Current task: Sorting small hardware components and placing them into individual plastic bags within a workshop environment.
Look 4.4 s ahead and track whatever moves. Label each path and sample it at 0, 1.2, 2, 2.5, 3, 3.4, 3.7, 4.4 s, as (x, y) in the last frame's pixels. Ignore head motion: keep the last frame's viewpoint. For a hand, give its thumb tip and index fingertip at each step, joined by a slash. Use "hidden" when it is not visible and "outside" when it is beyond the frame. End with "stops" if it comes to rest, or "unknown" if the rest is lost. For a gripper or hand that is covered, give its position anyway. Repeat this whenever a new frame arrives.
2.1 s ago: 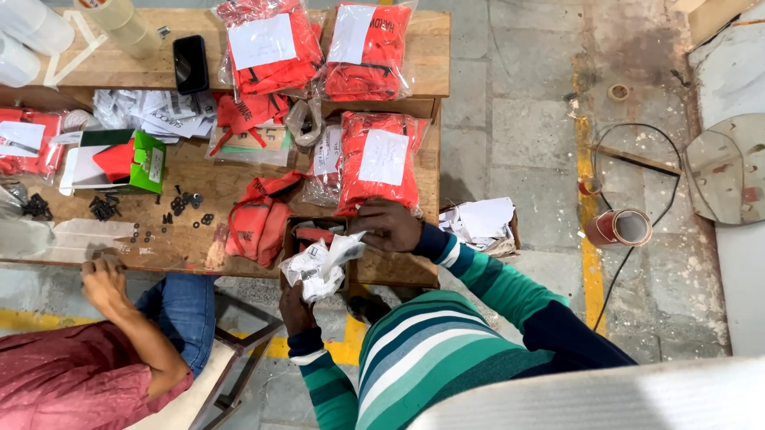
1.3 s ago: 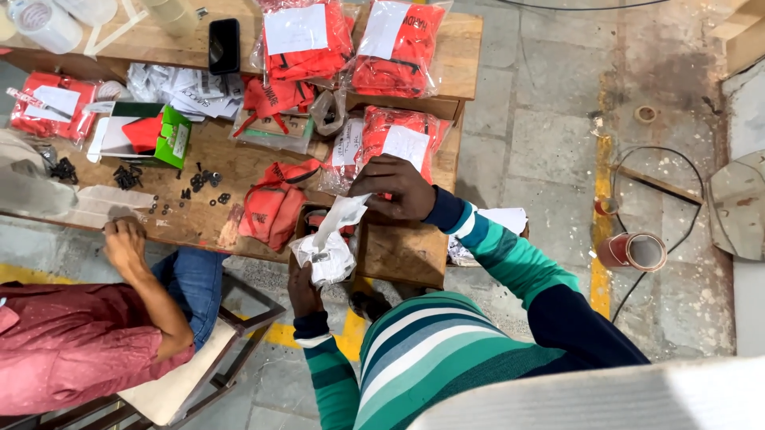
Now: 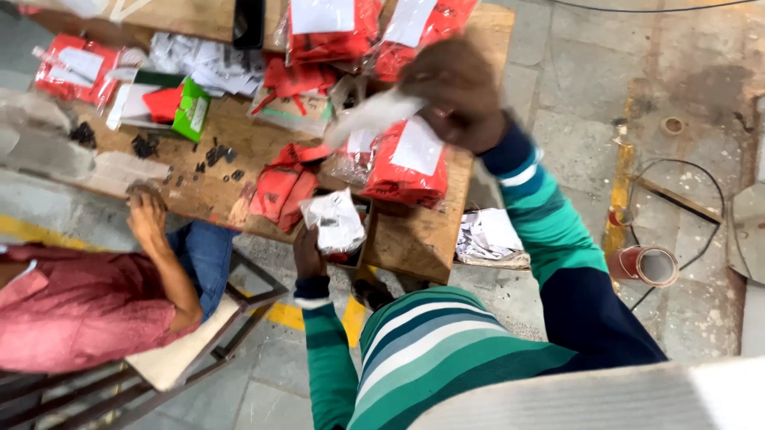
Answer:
bunch of clear plastic bags with white leaflets: (333, 222) (317, 221) (331, 222) (333, 219) (317, 230) (295, 242) (245, 152) (223, 108)
single clear plastic bag with white leaflet: (373, 117) (353, 178) (348, 177) hidden hidden hidden hidden hidden
small red fabric pouch: (339, 256) (339, 256) (339, 256) (339, 256) (339, 256) (339, 256) (339, 256) (317, 232)
left hand: (314, 227)/(318, 215) (297, 229)/(303, 212) (308, 227)/(307, 207) (307, 233)/(317, 216) (323, 250)/(305, 226) (279, 281)/(283, 267) (267, 304)/(274, 292) (284, 272)/(293, 265)
right hand: (428, 104)/(420, 93) (374, 199)/(368, 189) (370, 187)/(362, 181) (363, 197)/(359, 192) (346, 218)/(341, 204) (317, 230)/(312, 225) (267, 143)/(267, 136) (327, 219)/(324, 200)

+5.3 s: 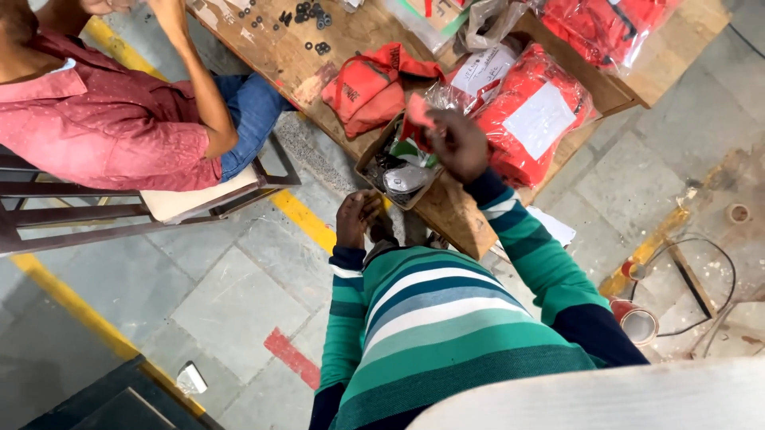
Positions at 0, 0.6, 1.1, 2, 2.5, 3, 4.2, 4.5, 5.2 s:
small red fabric pouch: (418, 118) (411, 144) (417, 153) (414, 160) (405, 169) (413, 170) (424, 172) (420, 170) (417, 169)
left hand: (358, 195)/(368, 192) (372, 179)/(379, 177) (413, 163)/(412, 156) (392, 160)/(389, 168) (391, 173)/(383, 158) (404, 171)/(393, 154) (410, 175)/(407, 172) stops
right hand: (432, 132)/(430, 110) (426, 146)/(425, 122) (437, 170)/(435, 147) (437, 178)/(435, 166) (437, 172)/(435, 162) (439, 174)/(437, 162) (434, 181)/(437, 158) (427, 183)/(428, 157) (437, 179)/(439, 170)

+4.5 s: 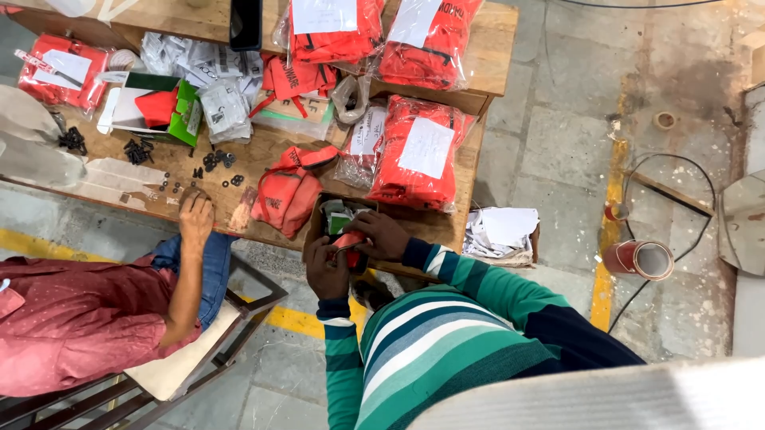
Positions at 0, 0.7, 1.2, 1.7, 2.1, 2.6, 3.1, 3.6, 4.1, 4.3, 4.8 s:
small red fabric pouch: (348, 242) (345, 242) (342, 246) (341, 249) (339, 240) (341, 210) (291, 176) (253, 144) stops
crumpled green and white packet: (338, 219) (338, 219) (338, 219) (338, 219) (338, 219) (338, 219) (338, 219) (338, 219) (330, 222) (330, 217) (332, 241)
left hand: (341, 250)/(335, 249) (344, 252)/(336, 251) (343, 252)/(331, 247) (335, 252)/(325, 237) (346, 249)/(310, 235) (323, 284)/(289, 283) (322, 309)/(299, 308) (322, 317)/(303, 318) (325, 307)/(308, 304) (324, 305)/(309, 301) (289, 274)/(308, 255)
right hand: (356, 250)/(344, 230) (361, 243)/(357, 236) (359, 244)/(358, 238) (356, 249)/(354, 242) (351, 237)/(348, 228) (342, 210)/(342, 205) (284, 172)/(286, 166) (256, 138)/(254, 127) (349, 232)/(337, 222) (338, 221)/(330, 211) (347, 235)/(336, 231)

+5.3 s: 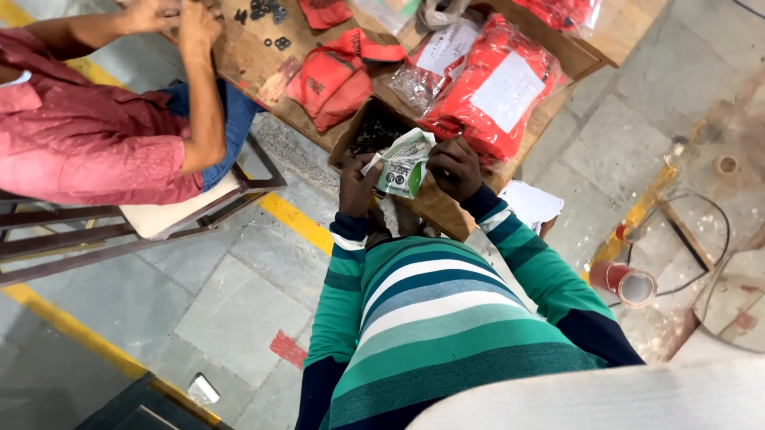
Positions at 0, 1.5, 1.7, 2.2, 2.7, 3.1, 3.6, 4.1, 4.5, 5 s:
crumpled green and white packet: (403, 164) (520, 217) stops
clear plastic bag with folded printed leaflet: (385, 165) (385, 165) (385, 165) (396, 156) (376, 148) (391, 154) (398, 173) (386, 180) (401, 177) (403, 174)
left hand: (380, 164)/(381, 157) (390, 181)/(387, 179) (389, 179)/(382, 172) (392, 165)/(385, 145) (370, 142)/(365, 145) (370, 151)/(375, 140) (358, 165)/(367, 161) (350, 153)/(363, 154) (366, 158)/(369, 151) (369, 161)/(378, 167)
right hand: (433, 167)/(431, 166) (527, 251)/(540, 245) (502, 240)/(515, 230) (482, 230)/(493, 219) (482, 210)/(487, 204) (416, 174)/(419, 163) (430, 181)/(431, 177) (419, 189)/(423, 181) (437, 158)/(438, 168) (439, 152)/(437, 162)

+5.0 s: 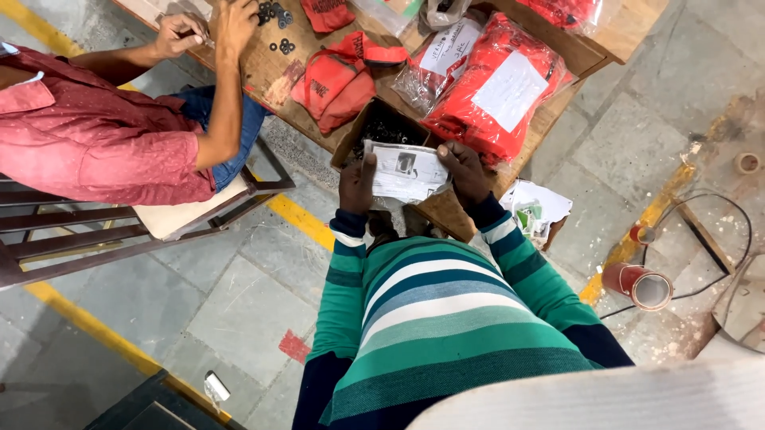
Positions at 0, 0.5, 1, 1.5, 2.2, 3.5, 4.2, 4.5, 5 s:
clear plastic bag with folded printed leaflet: (406, 172) (404, 167) (409, 163) (418, 198) (414, 194) (401, 141) (407, 161) (407, 156) (377, 183)
left hand: (372, 159)/(382, 166) (389, 168)/(386, 157) (394, 175)/(391, 156) (410, 204)/(406, 189) (394, 204)/(394, 194) (390, 205)/(374, 193) (391, 205)/(376, 194) (386, 201)/(379, 194) (374, 180)/(368, 171)
right hand: (442, 149)/(440, 160) (430, 173)/(425, 160) (440, 158)/(434, 146) (448, 193)/(442, 184) (448, 177)/(444, 175) (449, 164)/(440, 144) (455, 185)/(443, 176) (438, 178)/(435, 178) (404, 202)/(401, 180)

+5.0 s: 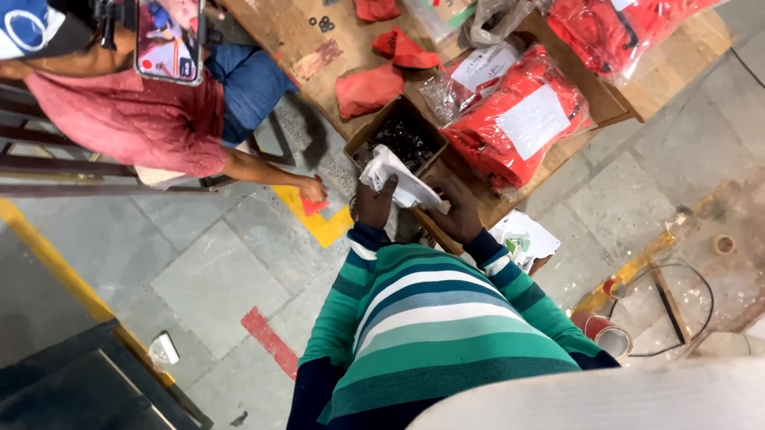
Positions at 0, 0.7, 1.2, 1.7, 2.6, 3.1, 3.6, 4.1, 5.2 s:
clear plastic bag with folded printed leaflet: (400, 179) (430, 161) (437, 157) (448, 153) (437, 202) (435, 198) (430, 196) (434, 203) (434, 195)
left hand: (396, 176)/(391, 166) (404, 178)/(406, 166) (416, 188)/(416, 180) (405, 177)/(405, 174) (406, 190)/(411, 184) (403, 176)/(404, 179) (393, 171)/(397, 175) (401, 181)/(399, 177) (394, 175)/(395, 174)
right hand: (424, 203)/(426, 181) (453, 160)/(443, 160) (456, 158)/(445, 156) (471, 157)/(461, 150) (457, 176)/(453, 160) (457, 169)/(452, 169) (457, 169)/(454, 170) (456, 175)/(453, 173) (461, 168)/(456, 170)

